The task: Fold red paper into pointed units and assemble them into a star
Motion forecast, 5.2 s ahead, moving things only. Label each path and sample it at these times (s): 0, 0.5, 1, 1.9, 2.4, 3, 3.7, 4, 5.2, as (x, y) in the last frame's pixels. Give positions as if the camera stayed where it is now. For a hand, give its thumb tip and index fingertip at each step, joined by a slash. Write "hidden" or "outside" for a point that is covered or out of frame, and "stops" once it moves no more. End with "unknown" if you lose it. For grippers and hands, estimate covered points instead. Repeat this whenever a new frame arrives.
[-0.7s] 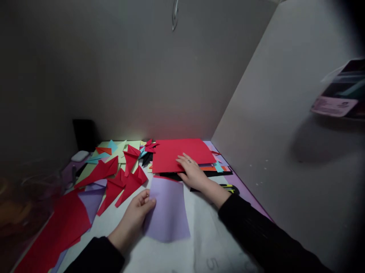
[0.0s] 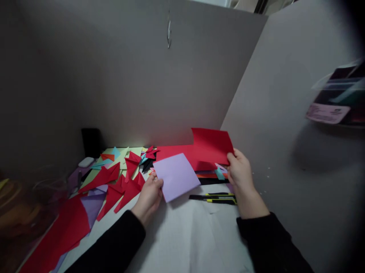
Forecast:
purple paper square: (176, 177) (182, 157) stops
red paper square: (212, 147) (170, 192) (150, 223) (161, 211) stops
left hand: (168, 179)/(165, 170) (163, 186)/(161, 177) (141, 213)/(144, 201) (146, 218)/(141, 225) (145, 217)/(138, 228) (144, 218)/(135, 228) stops
right hand: (224, 153)/(221, 147) (188, 188)/(183, 183) (175, 220)/(166, 224) (179, 205)/(186, 211) (179, 206)/(188, 200) (180, 206)/(187, 200) stops

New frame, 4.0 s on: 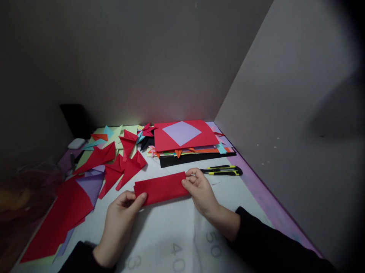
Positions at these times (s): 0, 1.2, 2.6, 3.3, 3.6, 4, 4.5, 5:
red paper square: (161, 188) (162, 189) (164, 191) (164, 191) (162, 191) (162, 192) (159, 199) (159, 197)
left hand: (146, 194)/(137, 204) (145, 195)/(137, 203) (147, 197)/(144, 199) (146, 195)/(142, 199) (145, 195)/(139, 202) (145, 195)/(137, 204) (140, 202)/(130, 209) (140, 203)/(131, 210)
right hand: (183, 179)/(188, 176) (184, 179)/(189, 177) (184, 180)/(190, 177) (184, 179)/(189, 177) (184, 180)/(191, 177) (183, 180)/(190, 179) (179, 189)/(183, 187) (180, 185)/(186, 185)

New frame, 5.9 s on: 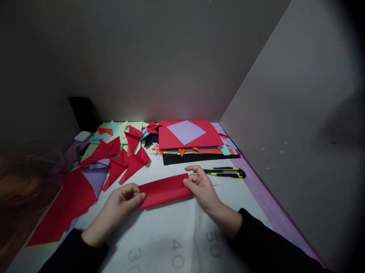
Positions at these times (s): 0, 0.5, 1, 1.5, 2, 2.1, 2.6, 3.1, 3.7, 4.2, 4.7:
red paper square: (165, 191) (165, 192) (165, 193) (165, 193) (162, 196) (162, 197) stops
left hand: (148, 193)/(137, 202) (147, 193)/(136, 201) (146, 194)/(137, 200) (146, 194)/(137, 201) (143, 198)/(137, 201) (143, 200)/(138, 198) (140, 200)/(149, 193) (154, 195)/(161, 197) (156, 199)/(161, 196) (155, 218)/(163, 193) (155, 218)/(163, 191)
right hand: (184, 179)/(187, 171) (184, 181)/(185, 174) (185, 179)/(185, 177) (185, 179)/(184, 178) (183, 183)/(181, 183) (182, 184)/(178, 184) (180, 186)/(172, 189) (167, 211)/(162, 211) (153, 220)/(143, 216) (198, 215)/(185, 211) (168, 254)/(163, 211)

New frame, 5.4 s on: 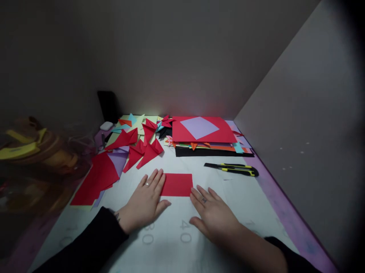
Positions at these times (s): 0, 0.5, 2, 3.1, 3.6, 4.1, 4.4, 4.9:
red paper square: (174, 184) (168, 184) (171, 187) (171, 186) (161, 191) (161, 193) (166, 186) (176, 175)
left hand: (168, 201)/(167, 177) (163, 196)/(166, 176) (157, 183)/(151, 163) (150, 175)/(146, 164) (159, 194)/(160, 173) (164, 198)/(167, 185) (164, 188)/(166, 179) (162, 186)/(174, 178)
right hand: (189, 217)/(188, 197) (166, 205)/(166, 175) (193, 179)/(189, 178) (193, 188)/(194, 191) (175, 218)/(179, 215) (177, 209)/(176, 200) (190, 193)/(180, 186) (188, 187)/(181, 187)

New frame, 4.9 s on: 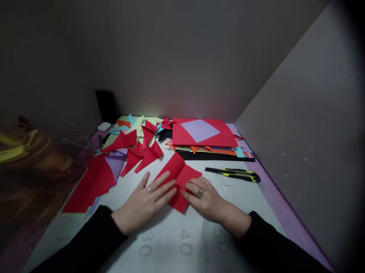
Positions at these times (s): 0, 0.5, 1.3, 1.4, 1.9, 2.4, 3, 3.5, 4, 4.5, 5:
left hand: (162, 193)/(175, 184) (165, 212)/(171, 202) (174, 218)/(177, 211) (173, 217)/(175, 211) (173, 213)/(180, 201) (172, 214)/(179, 202) (173, 212)/(177, 206) (174, 216)/(178, 206) (173, 216)/(177, 207) (173, 216)/(178, 208) (155, 190)/(165, 191)
right hand: (189, 194)/(182, 194) (189, 197)/(184, 200) (185, 181)/(185, 187) (185, 181)/(185, 186) (185, 180)/(185, 185) (185, 181)/(185, 185) (185, 180)/(185, 184) (188, 184)/(186, 184) (187, 206)/(186, 207) (196, 193)/(193, 193) (190, 202)/(184, 197)

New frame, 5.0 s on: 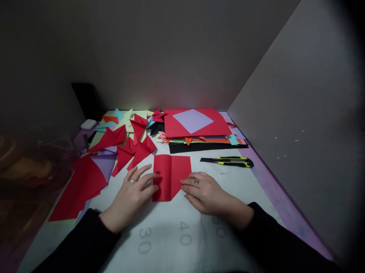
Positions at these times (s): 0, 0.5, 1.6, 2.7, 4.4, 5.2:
left hand: (149, 186)/(160, 186) (145, 182)/(160, 173) (170, 183)/(167, 188) (166, 181)/(166, 185) (162, 219)/(165, 189) unknown
right hand: (187, 195)/(180, 190) (186, 195)/(179, 189) (192, 209)/(180, 204) (191, 209)/(179, 203) (192, 222)/(179, 212) (191, 217)/(179, 208)

